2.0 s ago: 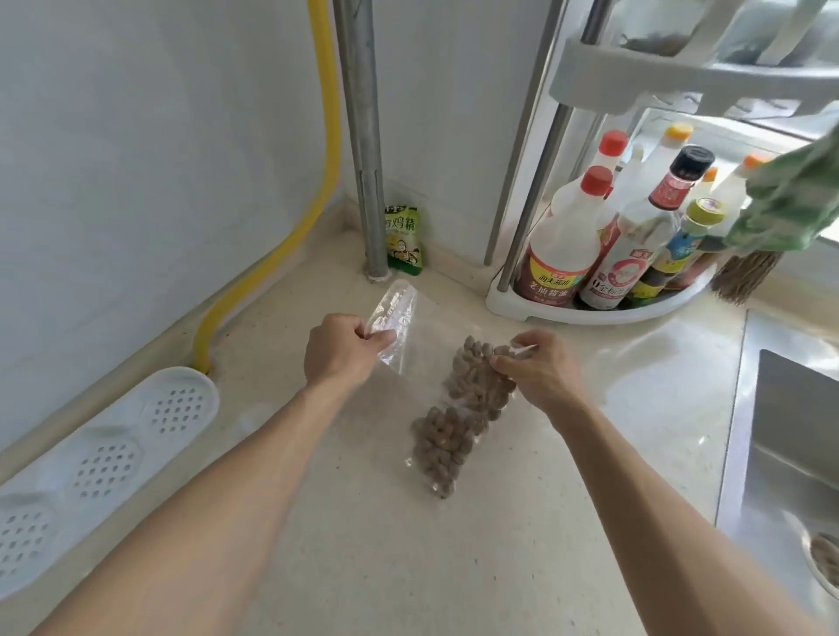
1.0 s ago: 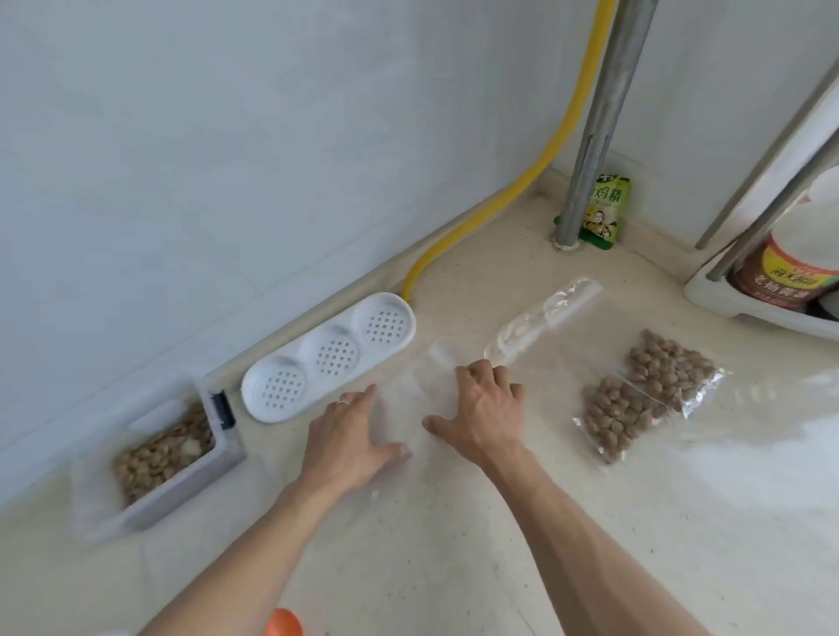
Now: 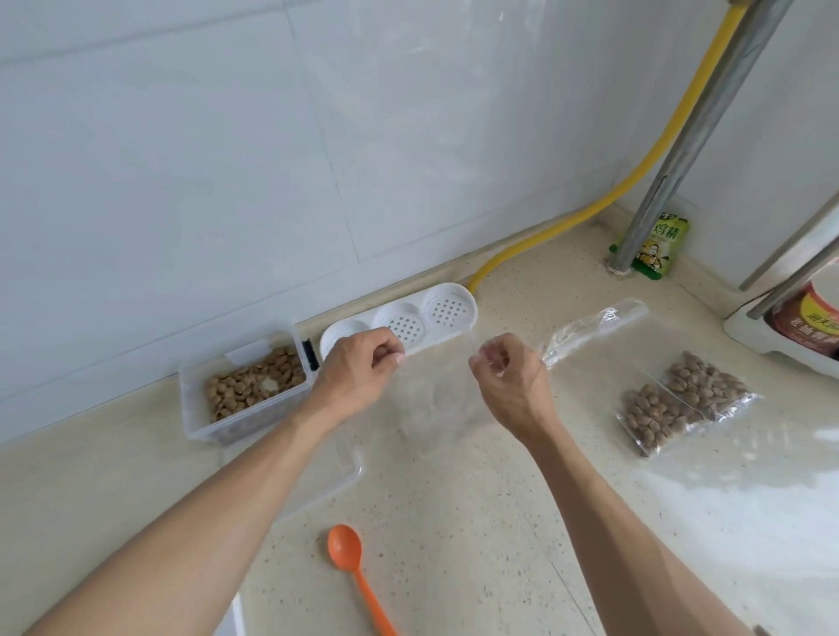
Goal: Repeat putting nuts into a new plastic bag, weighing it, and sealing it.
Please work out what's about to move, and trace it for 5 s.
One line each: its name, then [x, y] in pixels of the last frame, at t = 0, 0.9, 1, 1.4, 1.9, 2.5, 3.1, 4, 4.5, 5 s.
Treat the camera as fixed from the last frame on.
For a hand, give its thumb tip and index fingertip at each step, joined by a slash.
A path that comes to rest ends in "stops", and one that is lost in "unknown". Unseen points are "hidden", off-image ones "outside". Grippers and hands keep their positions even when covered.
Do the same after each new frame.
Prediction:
clear zip bag for nuts: [439, 387] [138, 598] [139, 596] [136, 602] [136, 602] [136, 602] [136, 602] [136, 602] [136, 602] [102, 596]
orange plastic spoon: [364, 586] [364, 586] [364, 586] [364, 586] [364, 586] [364, 586] [364, 586] [337, 558] [250, 523] [192, 514]
left hand: [398, 355]/[402, 360] [43, 595]/[52, 550] [44, 590]/[46, 536] outside/[40, 588] outside outside outside [263, 570]/[249, 509] [113, 586]/[89, 538] [112, 517]/[115, 543]
right hand: [477, 355]/[479, 355] [219, 595]/[229, 554] [225, 584]/[239, 541] [199, 602]/[244, 553] outside outside outside [339, 584]/[338, 590] [230, 562]/[236, 552] [138, 578]/[147, 550]

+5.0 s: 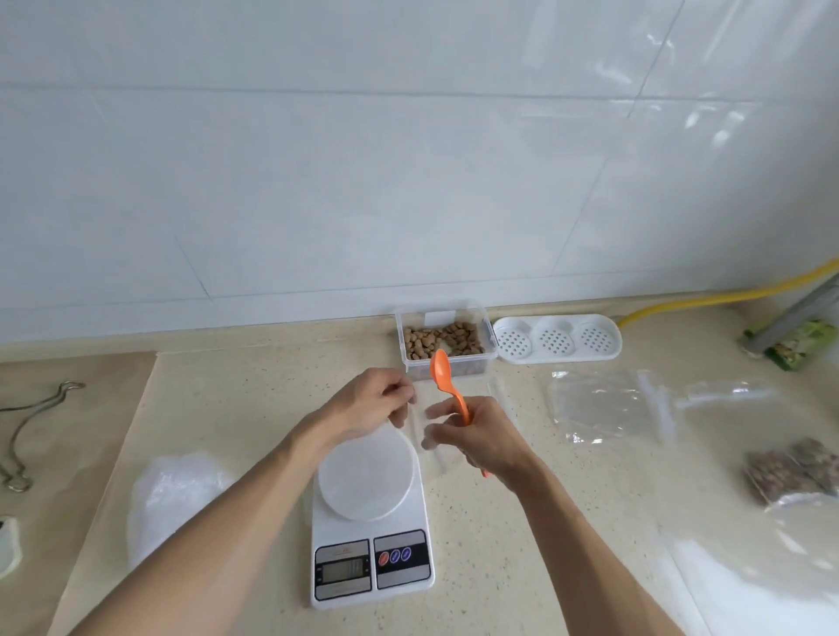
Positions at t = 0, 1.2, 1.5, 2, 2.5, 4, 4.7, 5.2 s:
clear zip bag for nuts: [387, 439] [405, 385] [399, 365] [380, 353] [376, 348] [412, 334] [419, 331] [418, 329]
orange plastic spoon: [460, 407] [454, 368] [450, 353] [467, 340] [473, 326] [471, 318] [465, 319] [450, 293]
left hand: [404, 390]/[410, 406] [419, 424]/[423, 325] [412, 389]/[406, 321] [399, 372]/[387, 320] [393, 362]/[376, 319] [427, 351]/[415, 310] [438, 340]/[427, 300] [426, 339]/[412, 288]
right hand: [430, 433]/[428, 419] [419, 377]/[414, 380] [432, 336]/[420, 360] [472, 346]/[473, 333] [498, 318]/[487, 317] [502, 313]/[496, 311] [498, 317]/[492, 316] [478, 282]/[468, 282]

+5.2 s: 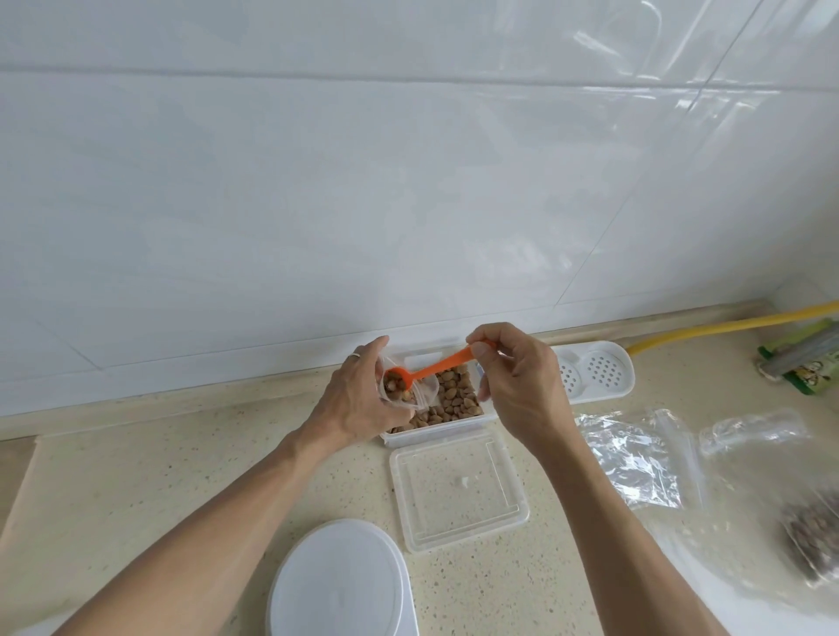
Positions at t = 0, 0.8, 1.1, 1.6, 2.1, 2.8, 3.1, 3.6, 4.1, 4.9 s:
clear zip bag for nuts: [397, 391] [380, 391] [365, 398] [358, 399] [397, 393] [393, 381] [388, 383] [371, 392] [357, 400] [395, 387]
orange plastic spoon: [443, 365] [468, 339] [471, 392] [464, 404] [462, 364] [443, 353] [438, 356] [483, 366] [457, 406] [453, 359]
left hand: [410, 409]/[387, 336] [394, 403]/[364, 333] [388, 412]/[343, 335] [370, 415]/[337, 339] [404, 409]/[373, 324] [408, 399]/[366, 318] [405, 403]/[358, 321] [391, 413]/[343, 330] [371, 419]/[329, 336] [402, 404]/[359, 319]
right hand: [479, 344]/[467, 347] [514, 326]/[503, 325] [496, 379]/[483, 382] [504, 397]/[497, 395] [513, 350]/[503, 352] [476, 335]/[465, 338] [471, 344]/[457, 348] [524, 350]/[511, 352] [488, 391]/[477, 391] [487, 343]/[474, 347]

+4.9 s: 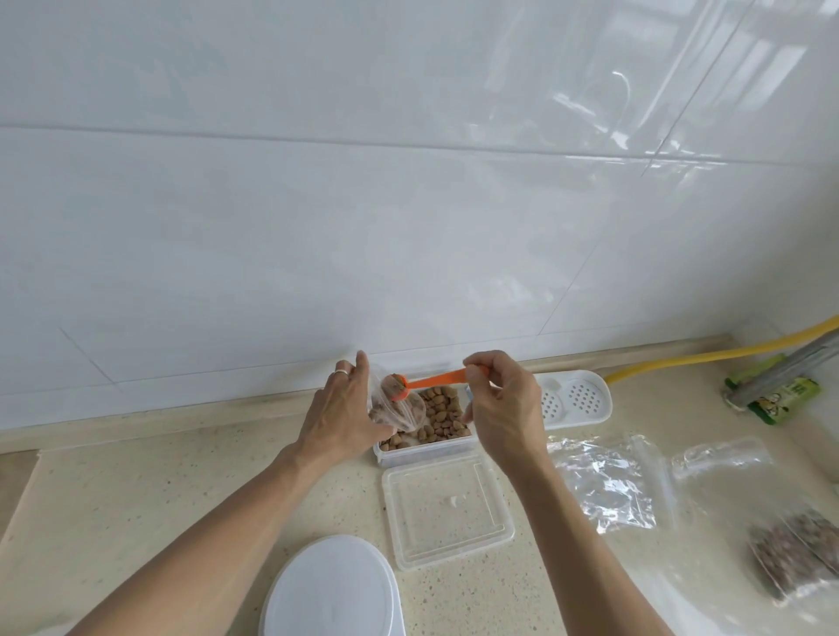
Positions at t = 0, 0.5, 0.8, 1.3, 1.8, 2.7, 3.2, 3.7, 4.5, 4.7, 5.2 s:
clear zip bag for nuts: [391, 407] [404, 405] [401, 406] [399, 403] [377, 403] [382, 401] [398, 398] [421, 407] [481, 604] [492, 619] [504, 596]
orange plastic spoon: [446, 379] [481, 394] [472, 375] [455, 368] [479, 408] [485, 398] [451, 373] [525, 368] outside outside outside
left hand: [397, 422]/[360, 343] [412, 422]/[385, 345] [405, 421]/[377, 346] [408, 418]/[376, 345] [384, 410]/[357, 349] [374, 405]/[358, 347] [397, 400]/[374, 341] [430, 420]/[397, 349] outside/[483, 516] outside/[492, 526] outside/[492, 488]
right hand: [476, 365]/[464, 368] [523, 402]/[515, 400] [524, 370]/[516, 367] [488, 359]/[479, 362] [507, 398]/[496, 400] [524, 400]/[516, 395] [490, 371]/[480, 373] [592, 394]/[582, 389] outside outside [579, 616]/outside

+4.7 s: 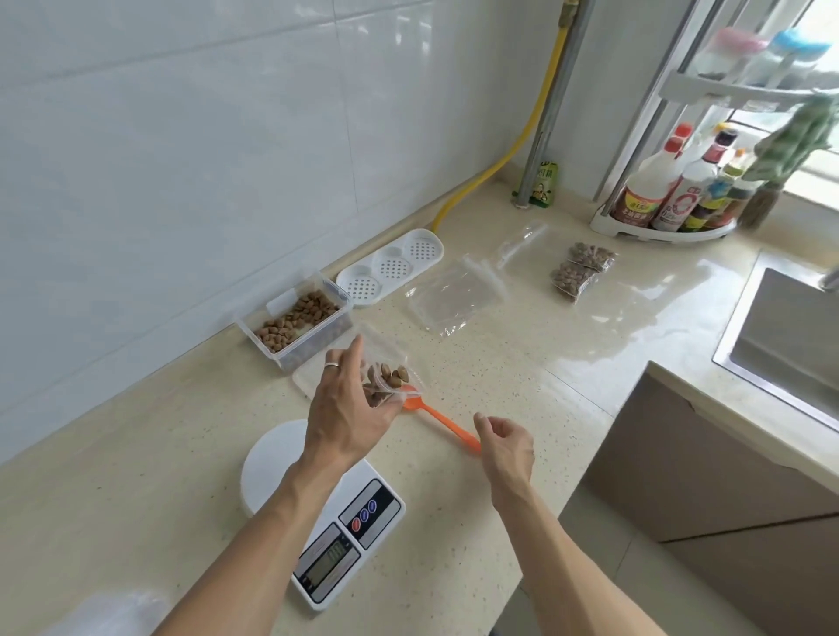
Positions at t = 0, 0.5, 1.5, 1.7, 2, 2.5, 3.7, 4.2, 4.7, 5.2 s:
clear zip bag for nuts: [384, 382] [371, 351] [300, 395] [303, 419] [315, 433] [310, 450] [310, 450] [310, 450] [313, 420] [312, 394]
left hand: [407, 394]/[358, 331] [401, 370]/[332, 297] [300, 408]/[291, 411] [281, 435]/[266, 433] [270, 438]/[265, 422] [266, 453]/[246, 427] [296, 482]/[260, 440] [351, 408]/[329, 376] [290, 351]/[291, 372] [285, 338]/[296, 362]
right hand: [482, 410]/[478, 419] [414, 332]/[407, 350] [320, 341]/[320, 358] [347, 354]/[341, 367] [374, 395]/[365, 402] [352, 393]/[361, 370] [333, 406]/[338, 367] [399, 412]/[407, 421] [348, 375]/[348, 384] [346, 347]/[349, 360]

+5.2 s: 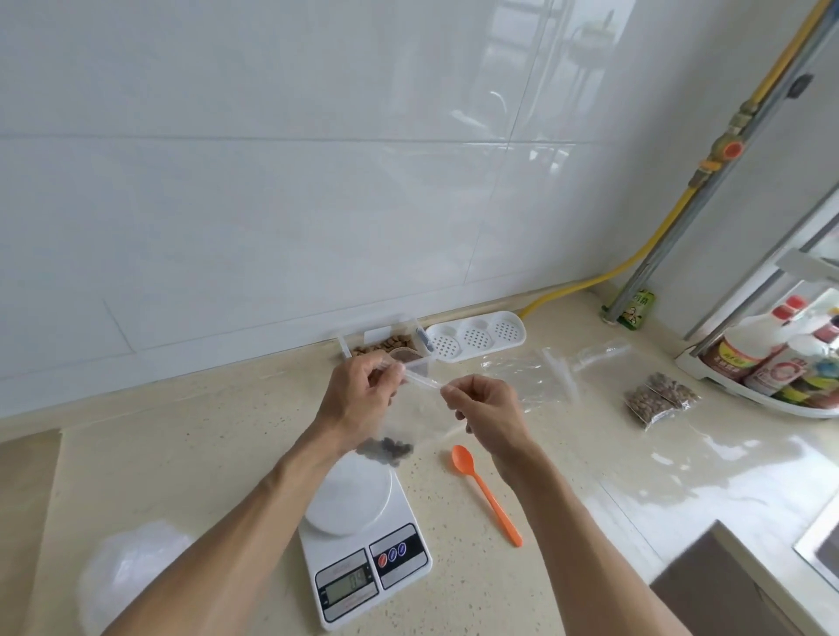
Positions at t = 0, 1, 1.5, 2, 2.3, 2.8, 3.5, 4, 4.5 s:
clear zip bag for nuts: [406, 417] [445, 420] [536, 419] [656, 359] [642, 364] [628, 379] stops
empty clear zip bag: [531, 379] [531, 379] [531, 379] [531, 379] [531, 379] [531, 379] [531, 384] [535, 375] [459, 391]
left hand: [402, 363]/[405, 386] [444, 357]/[440, 373] [551, 358]/[542, 372] [644, 321]/[650, 334] [616, 331]/[613, 342] [603, 349]/[595, 352] [525, 395]/[506, 357] [523, 361]/[531, 357] [429, 384]/[437, 373]
right hand: [443, 389]/[442, 401] [494, 392]/[489, 407] [556, 374]/[558, 389] [656, 370]/[654, 379] [666, 380]/[680, 376] [653, 387]/[662, 388] [548, 386]/[560, 370] [563, 363]/[569, 358] [497, 389]/[496, 390]

